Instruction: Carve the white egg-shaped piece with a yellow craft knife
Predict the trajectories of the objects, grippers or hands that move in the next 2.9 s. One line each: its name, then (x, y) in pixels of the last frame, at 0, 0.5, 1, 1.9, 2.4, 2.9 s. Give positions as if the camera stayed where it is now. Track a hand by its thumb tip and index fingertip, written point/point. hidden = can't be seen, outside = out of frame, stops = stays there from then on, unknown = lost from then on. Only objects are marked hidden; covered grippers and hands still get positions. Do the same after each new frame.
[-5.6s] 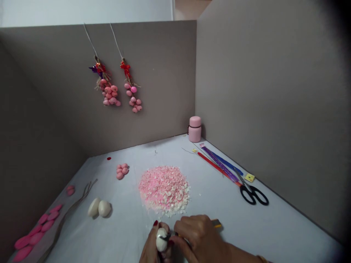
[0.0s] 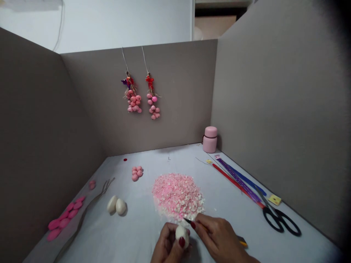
yellow craft knife: (213, 231) (211, 233) (210, 236) (209, 238) (209, 239) (213, 229)
right hand: (193, 220)/(199, 237) (193, 226)/(200, 243) (193, 229)/(201, 246) (191, 233)/(200, 251) (192, 235)/(202, 253) (194, 218)/(205, 236)

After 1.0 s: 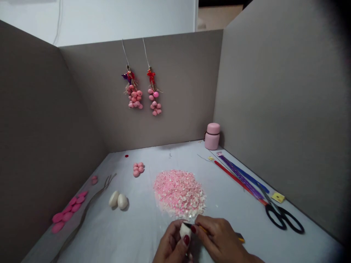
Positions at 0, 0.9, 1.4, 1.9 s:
yellow craft knife: (211, 232) (210, 234) (211, 235) (215, 225)
right hand: (194, 225)/(202, 242) (193, 229)/(201, 246) (193, 231)/(203, 249) (196, 214)/(206, 232)

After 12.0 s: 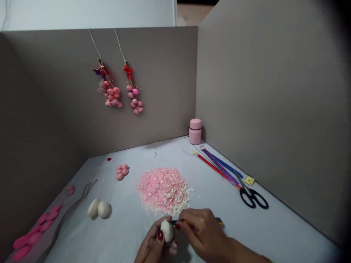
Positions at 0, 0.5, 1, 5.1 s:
white egg-shaped piece: hidden hidden (164, 226) (164, 235)
right hand: (178, 221)/(185, 237) (176, 229)/(182, 241) (180, 210)/(187, 226) (177, 220)/(184, 234)

